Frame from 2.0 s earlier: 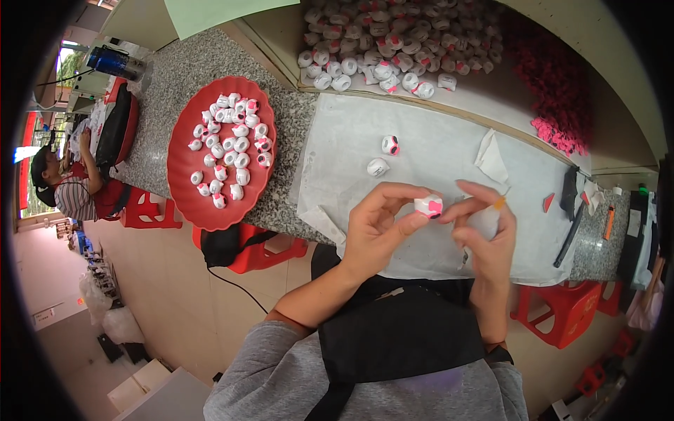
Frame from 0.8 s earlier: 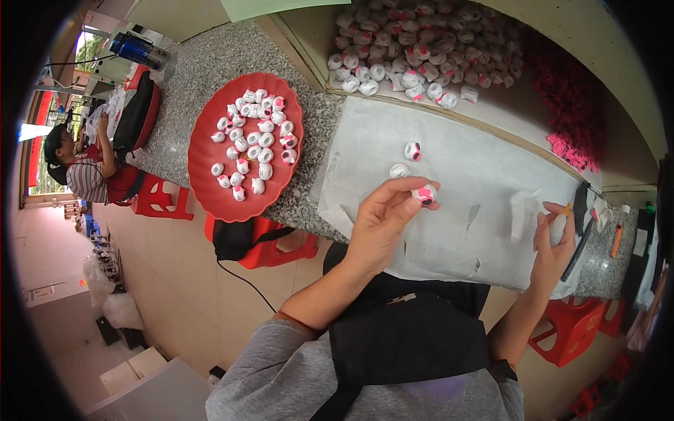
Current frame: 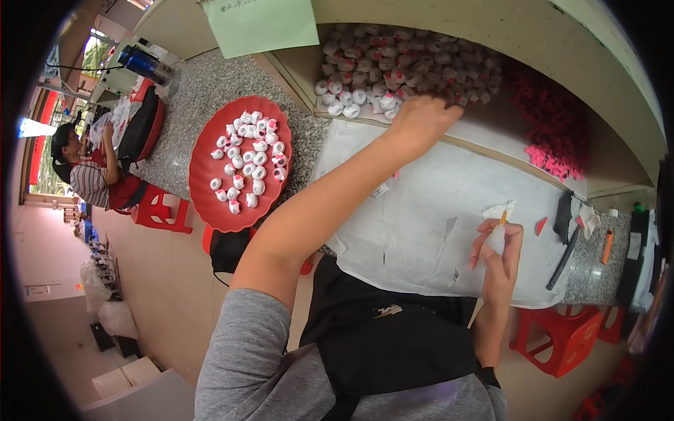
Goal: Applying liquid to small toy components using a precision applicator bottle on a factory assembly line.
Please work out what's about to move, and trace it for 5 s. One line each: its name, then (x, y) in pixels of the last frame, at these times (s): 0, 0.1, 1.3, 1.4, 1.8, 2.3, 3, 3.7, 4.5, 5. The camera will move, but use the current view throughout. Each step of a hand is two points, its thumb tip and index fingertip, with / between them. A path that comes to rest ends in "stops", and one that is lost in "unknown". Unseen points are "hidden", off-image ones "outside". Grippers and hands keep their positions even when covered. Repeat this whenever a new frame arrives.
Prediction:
translucent applicator bottle with orange tip: (496, 238) (496, 239) (524, 249) (518, 257) (482, 287) (474, 286) stops
left hand: (447, 121)/(456, 113) (449, 122)/(458, 113) (418, 234)/(422, 207) (421, 236)/(425, 208) (424, 243)/(421, 210) stops
right hand: (487, 246)/(496, 230) (487, 249)/(495, 231) (523, 256)/(540, 238) (514, 278)/(537, 242) (449, 301)/(497, 280) (444, 302)/(491, 282) (443, 303)/(489, 284) (444, 300)/(486, 283) (447, 301)/(487, 287) (449, 297)/(488, 285)

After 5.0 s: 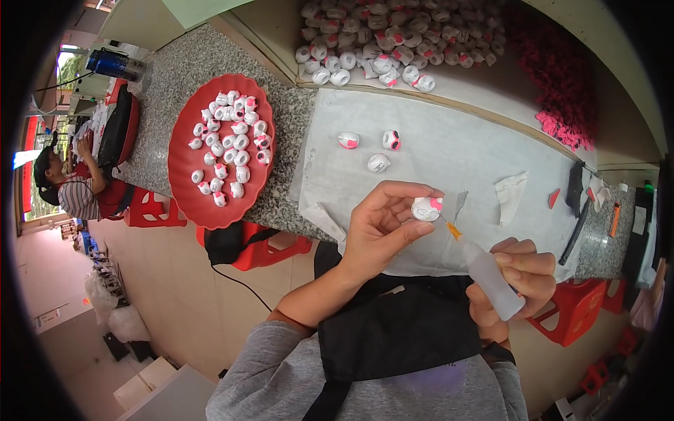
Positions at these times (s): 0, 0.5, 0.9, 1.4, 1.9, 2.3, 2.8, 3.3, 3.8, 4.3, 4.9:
translucent applicator bottle with orange tip: (491, 279) (489, 281) (482, 280) (492, 277) (563, 117) (557, 129) (489, 204) (489, 223) (484, 224) (472, 228) (473, 232)
small white and pink toy head: (427, 208) (429, 210) (428, 212) (431, 206) (407, 189) (415, 190) (425, 203) (429, 205) (430, 210) (434, 225) (434, 228)
tiny pink toy sunglasses: hidden hidden hidden hidden hidden (529, 115) (450, 193) (437, 222) (431, 219) (433, 234) (432, 237)
left hand: (430, 229)/(424, 192) (431, 231)/(427, 197) (426, 231)/(429, 201) (429, 226)/(429, 194) (414, 208)/(404, 173) (419, 212)/(413, 175) (428, 226)/(423, 188) (429, 223)/(424, 191) (429, 228)/(427, 200) (424, 239)/(429, 208) unknown
right hand: (467, 290)/(510, 275) (461, 294)/(503, 272) (452, 293)/(495, 271) (464, 288)/(507, 273) (552, 118)/(558, 107) (538, 122)/(535, 115) (454, 197)/(460, 191) (449, 226)/(456, 218) (444, 223)/(452, 218) (431, 243)/(439, 209) (432, 243)/(440, 216)

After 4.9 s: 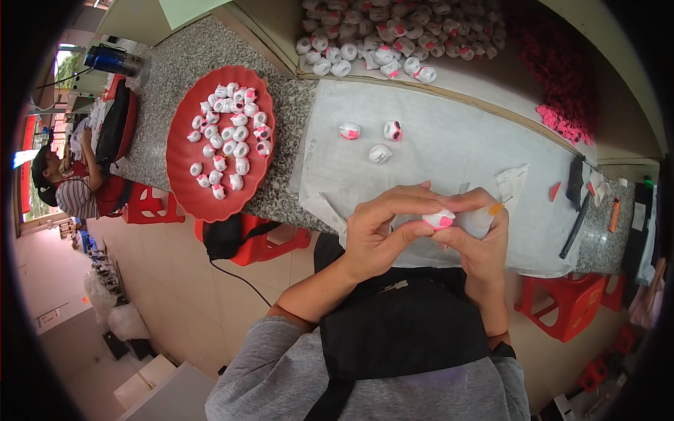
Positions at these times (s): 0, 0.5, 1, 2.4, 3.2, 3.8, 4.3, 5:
translucent applicator bottle with orange tip: (477, 222) (479, 218) (481, 216) (475, 211) (495, 248) (547, 236) (517, 221) (530, 220)
crumpled white tissue: (513, 181) (513, 181) (513, 181) (513, 181) (450, 223) (513, 204) (539, 154) (539, 154)
small white and pink toy head: (438, 218) (440, 215) (443, 208) (435, 204) (427, 208) (416, 200) (391, 193) hidden
tiny pink toy sunglasses: (436, 227) (438, 225) (438, 217) hidden (423, 215) (419, 210) (391, 200) hidden
right hand: (436, 234)/(444, 206) (438, 231)/(446, 203) (441, 222)/(445, 192) (437, 221)/(438, 190) (466, 231)/(473, 224) (520, 215)/(528, 204) (492, 209)/(500, 191) (507, 212)/(516, 190)

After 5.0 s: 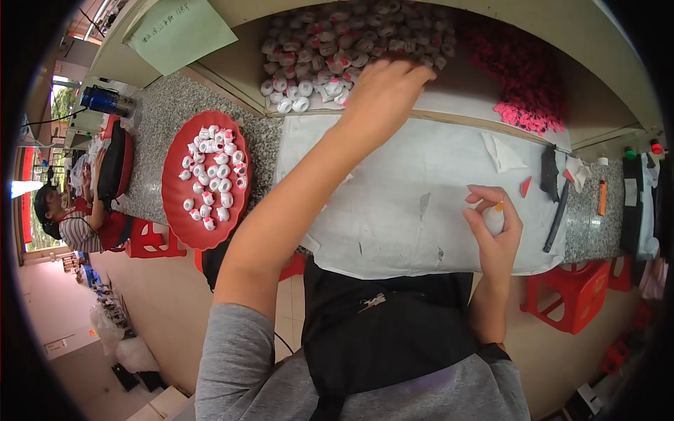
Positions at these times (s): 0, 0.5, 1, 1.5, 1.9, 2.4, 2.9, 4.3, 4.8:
translucent applicator bottle with orange tip: (493, 219) (485, 216) (490, 231) (451, 271) (448, 278) (445, 280) (448, 283) (445, 278) (445, 279)
small white and pink toy head: hidden (426, 99) (368, 203) (379, 214) (384, 217) (385, 218) hidden (385, 219) (386, 221)
left hand: (416, 91)/(428, 78) (433, 111)/(435, 93) (366, 216)/(353, 181) (379, 234)/(374, 198) (386, 238)/(377, 201) (388, 239)/(379, 202) unknown
right hand: (468, 215)/(473, 193) (478, 228)/(485, 199) (484, 248)/(508, 211) (435, 294)/(478, 258) (421, 305)/(471, 267) (419, 307)/(469, 270) (406, 307)/(460, 278) (423, 291)/(469, 269) (426, 280)/(467, 269)

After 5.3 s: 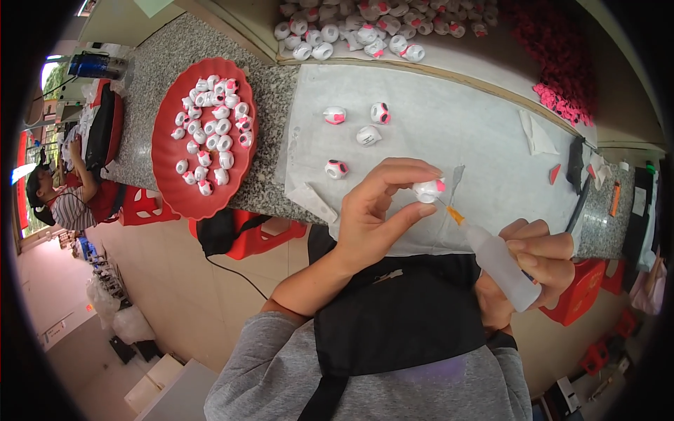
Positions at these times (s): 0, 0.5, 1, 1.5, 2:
translucent applicator bottle with orange tip: (501, 266) (558, 77) (529, 57) (517, 143) (489, 195)
small white and pink toy head: (429, 189) (396, 168) (409, 166) (416, 171) (420, 179)
tiny pink toy sunglasses: hidden hidden hidden (483, 134) (434, 199)
left hand: (430, 215)/(428, 180) (401, 192)/(388, 149) (413, 190)/(403, 149) (419, 191)/(411, 156) (417, 197)/(417, 168)
right hand: (456, 286)/(521, 260) (547, 75)/(551, 63) (526, 61)/(529, 46) (494, 137)/(493, 128) (446, 201)/(454, 192)

